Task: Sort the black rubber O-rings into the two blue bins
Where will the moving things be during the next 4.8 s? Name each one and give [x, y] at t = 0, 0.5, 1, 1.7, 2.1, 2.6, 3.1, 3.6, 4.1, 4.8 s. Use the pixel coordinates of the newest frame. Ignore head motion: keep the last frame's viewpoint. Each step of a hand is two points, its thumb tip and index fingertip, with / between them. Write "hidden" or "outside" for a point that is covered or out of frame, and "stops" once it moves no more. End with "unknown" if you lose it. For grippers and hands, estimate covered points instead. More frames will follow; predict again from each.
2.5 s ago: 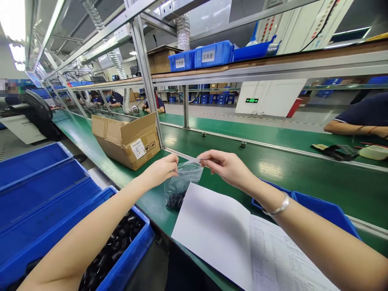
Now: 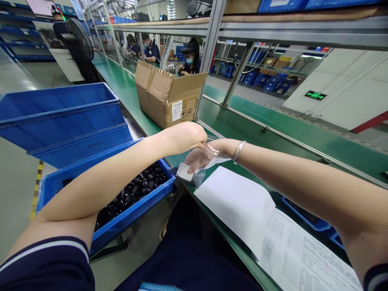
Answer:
clear zip bag of black parts: [195, 166] [193, 164] [195, 158] [197, 161] [201, 152] [214, 151] [207, 150] [212, 151] [226, 154] [218, 152]
small white paper label: [186, 171] [188, 165] [190, 159] [190, 170] [198, 162] [210, 162] [205, 161] [215, 164] [221, 162] [211, 160]
left hand: [204, 144]/[200, 145] [202, 143]/[199, 145] [206, 143]/[201, 144] [203, 142]/[199, 144] [201, 140]/[198, 140] [202, 134]/[198, 136] [196, 133]/[192, 130] [195, 131]/[188, 125] [223, 133]/[219, 133] [221, 127]/[220, 131]

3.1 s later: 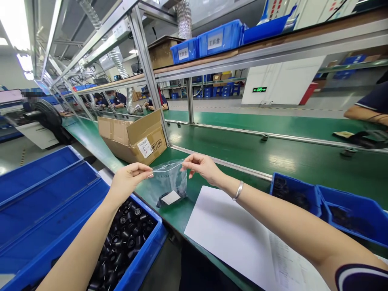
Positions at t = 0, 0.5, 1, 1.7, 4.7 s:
clear zip bag of black parts: [170, 184] [171, 186] [182, 185] [172, 188] hidden
small white paper label: [171, 197] [177, 200] [179, 196] [167, 200] hidden
left hand: [153, 172]/[151, 170] [150, 173]/[143, 167] [173, 166]/[172, 166] [167, 164]/[168, 166] [154, 236]/[166, 226]
right hand: [183, 164]/[185, 166] [179, 159]/[181, 161] [173, 164]/[176, 167] [170, 164]/[171, 166] [335, 234]/[333, 240]

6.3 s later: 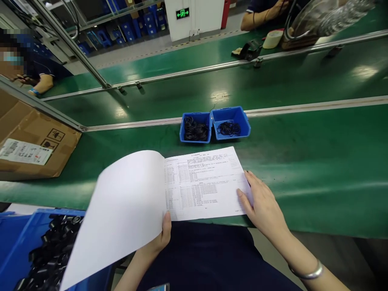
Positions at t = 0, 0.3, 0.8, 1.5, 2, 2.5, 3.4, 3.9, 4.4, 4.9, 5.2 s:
green clipboard with papers: [200, 184] [196, 186] [195, 185] [195, 186] [180, 193] [154, 182] hidden hidden hidden outside outside
cardboard box: [33, 139] [33, 139] [33, 139] [33, 139] [33, 139] [33, 139] [33, 139] [33, 139] [33, 139] [13, 147] [21, 153]
left hand: [167, 215]/[161, 198] [157, 215]/[149, 201] [156, 215]/[149, 199] [164, 215]/[160, 199] [184, 226]/[186, 192] [149, 215]/[155, 201] unknown
right hand: [240, 191]/[244, 173] [233, 192]/[238, 173] [232, 191]/[237, 173] [231, 192]/[237, 174] [216, 174]/[215, 160] [171, 162]/[170, 153] unknown

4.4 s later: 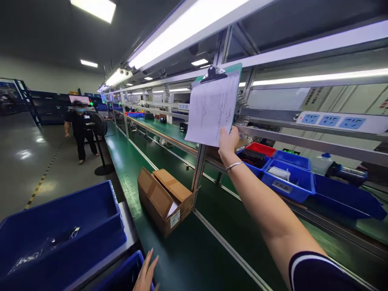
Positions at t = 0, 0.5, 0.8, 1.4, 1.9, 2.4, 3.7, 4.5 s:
green clipboard with papers: [213, 107] [203, 139] stops
cardboard box: [165, 200] [163, 201] [162, 206] [161, 205] [161, 236] [162, 263] [161, 256] [161, 256]
white foam sheet: [172, 209] [172, 209] [172, 209] [172, 209] [172, 209] [172, 209] [172, 209] [163, 242]
bunch of small black parts: hidden hidden hidden hidden hidden hidden [164, 216] [179, 231]
left hand: [159, 262]/[163, 242] [179, 218]/[173, 213] [176, 232]/[169, 224] [172, 228]/[169, 223] [162, 288]/[161, 281] [144, 268]/[152, 259] [133, 219]/[132, 209] [138, 215]/[133, 210]
right hand: [223, 130]/[225, 128] [210, 162]/[211, 157] [178, 214]/[182, 211] [179, 201]/[181, 197] [207, 207]/[204, 203] [184, 234]/[181, 236] [161, 220]/[162, 216] [173, 227]/[176, 231]

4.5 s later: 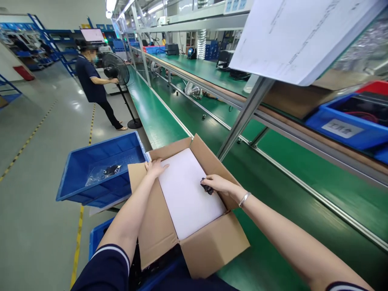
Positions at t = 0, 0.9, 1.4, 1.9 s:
white foam sheet: [190, 192] [139, 136] [135, 145] [130, 155]
bunch of small black parts: [207, 187] [220, 185] [202, 187] [208, 189]
left hand: [166, 165]/[161, 160] [97, 156]/[100, 149] unknown
right hand: [200, 183]/[203, 186] [217, 177]/[215, 183] [196, 189]/[202, 194] [204, 187]/[205, 190]

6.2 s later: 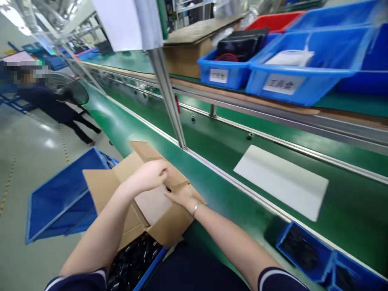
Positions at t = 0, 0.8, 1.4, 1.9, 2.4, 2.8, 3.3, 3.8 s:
bunch of small black parts: [168, 188] [174, 183] [175, 180] [173, 182] [176, 179] [180, 176] [182, 175] [168, 181]
pinkish-beige divider sheet: [153, 204] [153, 204] [153, 204] [153, 204] [147, 182] [152, 189] [143, 181] [146, 181]
left hand: [166, 175]/[170, 179] [140, 184]/[140, 173] [128, 167]/[120, 156] [136, 167]/[131, 165] [132, 165]/[130, 161] [125, 194]/[131, 193] [120, 175]/[123, 166] [137, 180]/[134, 169]
right hand: [164, 187]/[165, 181] [167, 183]/[171, 182] [168, 180]/[172, 182] [166, 179]/[170, 182] [172, 175]/[172, 176] [176, 170]/[175, 172] [181, 167]/[176, 171] [162, 182]/[163, 180]

